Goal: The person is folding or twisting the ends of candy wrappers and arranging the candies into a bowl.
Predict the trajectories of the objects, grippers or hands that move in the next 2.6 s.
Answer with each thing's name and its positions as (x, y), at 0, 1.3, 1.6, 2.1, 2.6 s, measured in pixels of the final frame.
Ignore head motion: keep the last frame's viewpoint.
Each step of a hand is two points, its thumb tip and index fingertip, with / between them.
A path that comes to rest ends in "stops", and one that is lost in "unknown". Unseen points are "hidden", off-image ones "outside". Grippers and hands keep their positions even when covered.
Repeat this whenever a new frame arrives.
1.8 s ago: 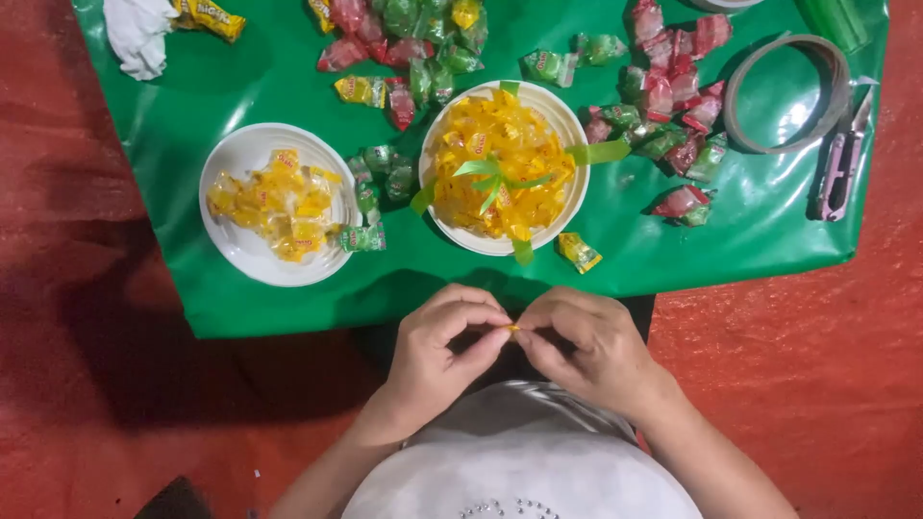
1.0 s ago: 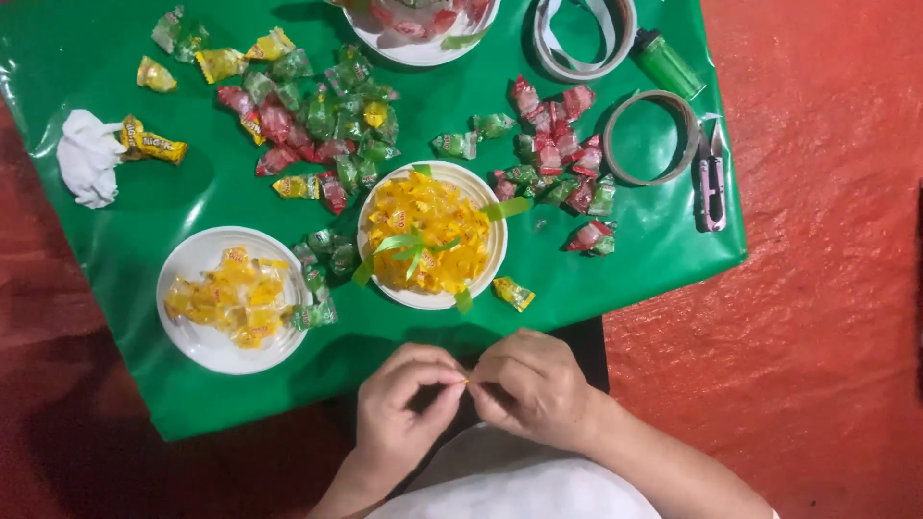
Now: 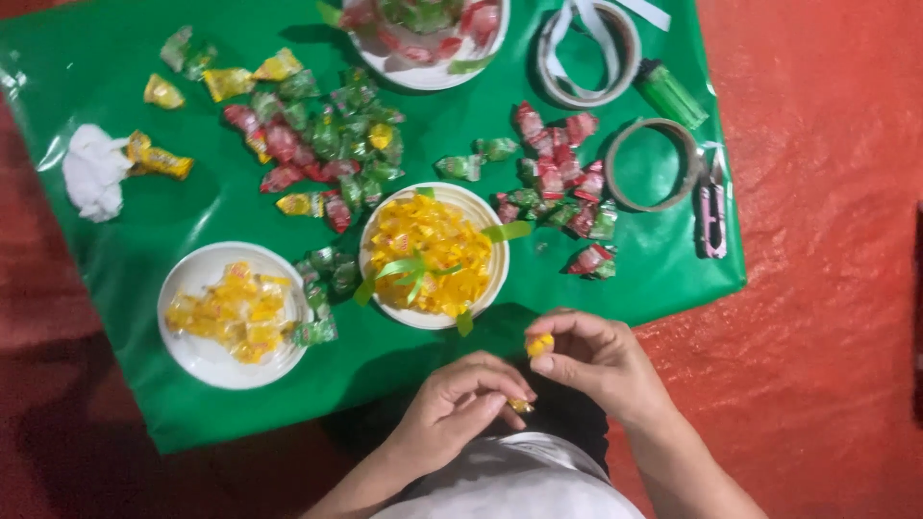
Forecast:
yellow wrapped candy: (519, 405) (402, 406) (404, 411) hidden hidden
yellow wrapped candy: (539, 346) (457, 405) (455, 409) (449, 399) (443, 406)
left hand: (503, 396)/(523, 398) (447, 403)/(446, 397) (450, 407)/(447, 406) (445, 399)/(443, 395) (434, 407)/(431, 404)
right hand: (538, 363)/(528, 333) (471, 405)/(458, 394) (458, 409)/(463, 411) (453, 387)/(463, 397) (452, 418)/(448, 403)

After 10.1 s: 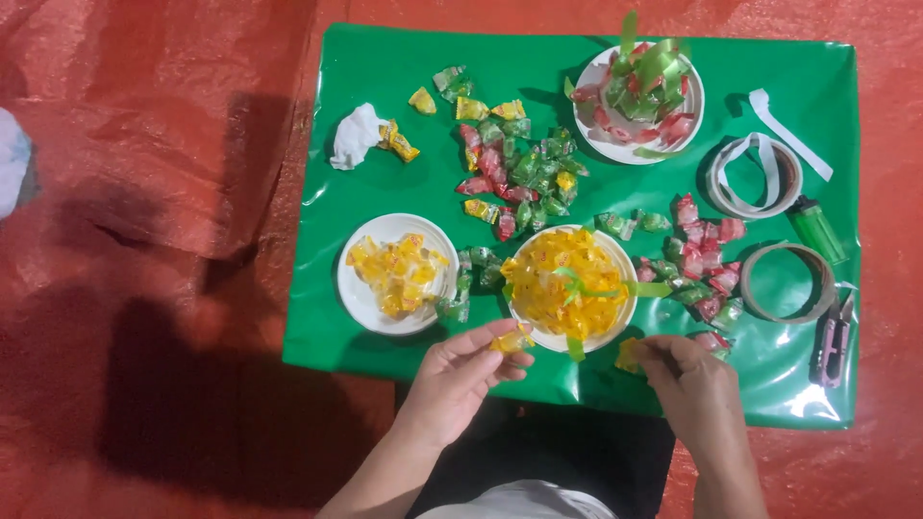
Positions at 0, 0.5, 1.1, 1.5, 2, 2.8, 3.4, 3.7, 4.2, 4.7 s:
yellow wrapped candy: (512, 340) (554, 363) (574, 379) (560, 382) (555, 376) (545, 382) (574, 377) (566, 371) (567, 363) (528, 333)
green wrapped candy: (653, 222) (653, 222) (653, 222) (642, 214) (638, 206) (710, 199) (689, 236) (680, 252) stops
green wrapped candy: (616, 225) (616, 225) (616, 225) (616, 225) (616, 225) (688, 203) (668, 245) (660, 263) stops
left hand: (500, 352)/(517, 325) (544, 373)/(558, 353) (561, 386)/(576, 370) (549, 386)/(564, 372) (544, 382)/(561, 369) (534, 388)/(550, 374) (560, 381)/(577, 366) (553, 376)/(569, 360) (554, 367)/(570, 354) (516, 342)/(526, 328)
right hand: (645, 354)/(640, 349) (644, 344)/(645, 333) (712, 272)/(713, 256) (644, 231)/(643, 198) (642, 222)/(622, 202) (700, 219)/(695, 193) (697, 243)/(687, 209) (728, 232)/(719, 212) (718, 257)/(727, 222) (748, 245)/(743, 233)

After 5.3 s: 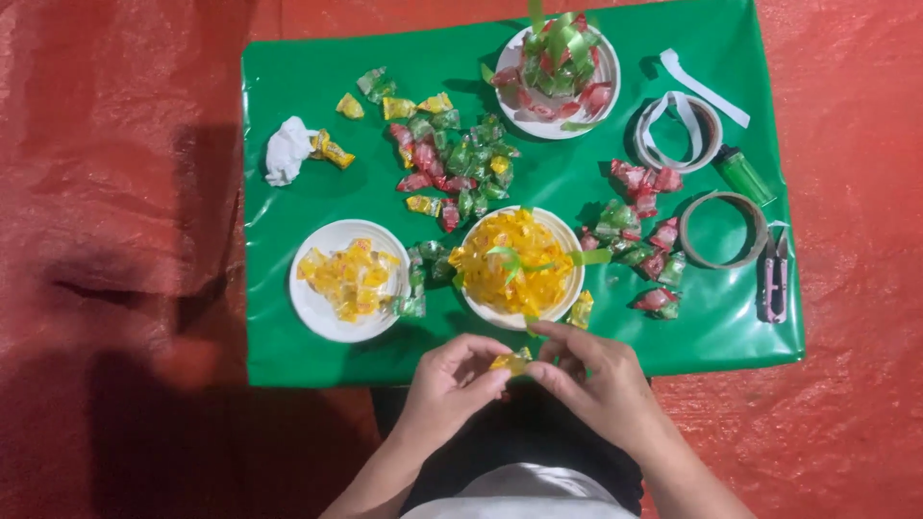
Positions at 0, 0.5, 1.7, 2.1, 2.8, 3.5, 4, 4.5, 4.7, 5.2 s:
yellow wrapped candy: (511, 362) (521, 382) (496, 341) stops
left hand: (508, 374)/(509, 359) (423, 304)/(430, 281) (468, 197)/(494, 172) (476, 200)/(508, 170) (480, 208)/(511, 178) (479, 214)/(513, 186) (482, 218)/(518, 200) (483, 220)/(512, 217) (482, 220)/(510, 219) (481, 213)/(512, 204)
right hand: (531, 373)/(529, 330) (535, 386)/(535, 380) (577, 196)/(561, 162) (559, 192)/(532, 155) (552, 203)/(524, 166) (541, 193)/(527, 184) (535, 198)/(526, 192) (544, 213)/(528, 209) (552, 222)/(528, 220) (558, 231)/(531, 232)

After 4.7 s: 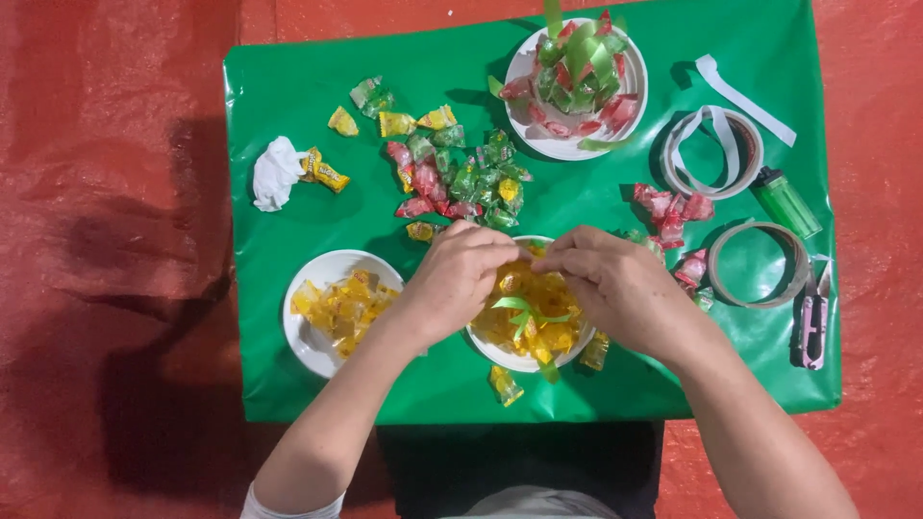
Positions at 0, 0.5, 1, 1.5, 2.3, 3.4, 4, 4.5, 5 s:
thin green ribbon strip: (555, 319) (555, 319) (555, 319) (555, 319) (555, 319) (533, 306) (550, 305) (566, 300) (589, 285)
left hand: (490, 260)/(521, 258) (489, 257)/(524, 245) (494, 260)/(515, 248) (491, 281)/(512, 260) (500, 291)/(511, 263) stops
right hand: (568, 274)/(542, 270) (575, 281)/(544, 281) (577, 276)/(546, 271) (555, 282)/(537, 276) (549, 286)/(534, 277) (532, 304)/(521, 291) (561, 307)/(554, 303) (586, 298)/(584, 296) (610, 276)/(621, 275)

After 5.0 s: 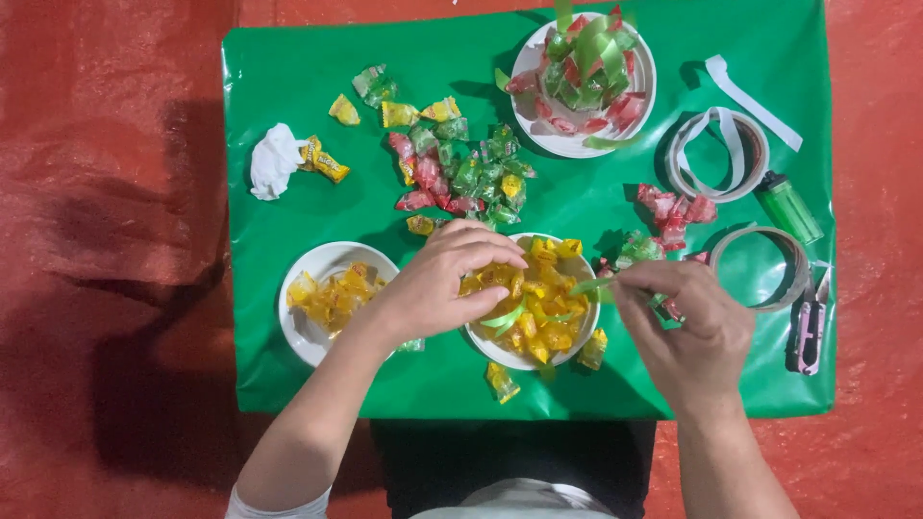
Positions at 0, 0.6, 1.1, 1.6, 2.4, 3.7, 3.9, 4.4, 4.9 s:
thin green ribbon strip: (591, 285) (569, 312) (554, 312) (547, 311) hidden hidden hidden (623, 284) (657, 330)
left hand: (504, 290)/(524, 267) (511, 297)/(512, 280) (498, 291)/(519, 279) (487, 310)/(514, 294) (515, 310)/(517, 298) (515, 316)/(513, 285) (514, 313)/(529, 266) (514, 309)/(531, 267) (521, 310)/(530, 274)
right hand: (613, 277)/(624, 277) (584, 319)/(585, 318) (576, 338)/(567, 323) (569, 335)/(559, 322) (557, 319)/(550, 306) (560, 315)/(552, 312) (566, 312)/(556, 309) (654, 281)/(650, 275) (682, 330)/(679, 315)

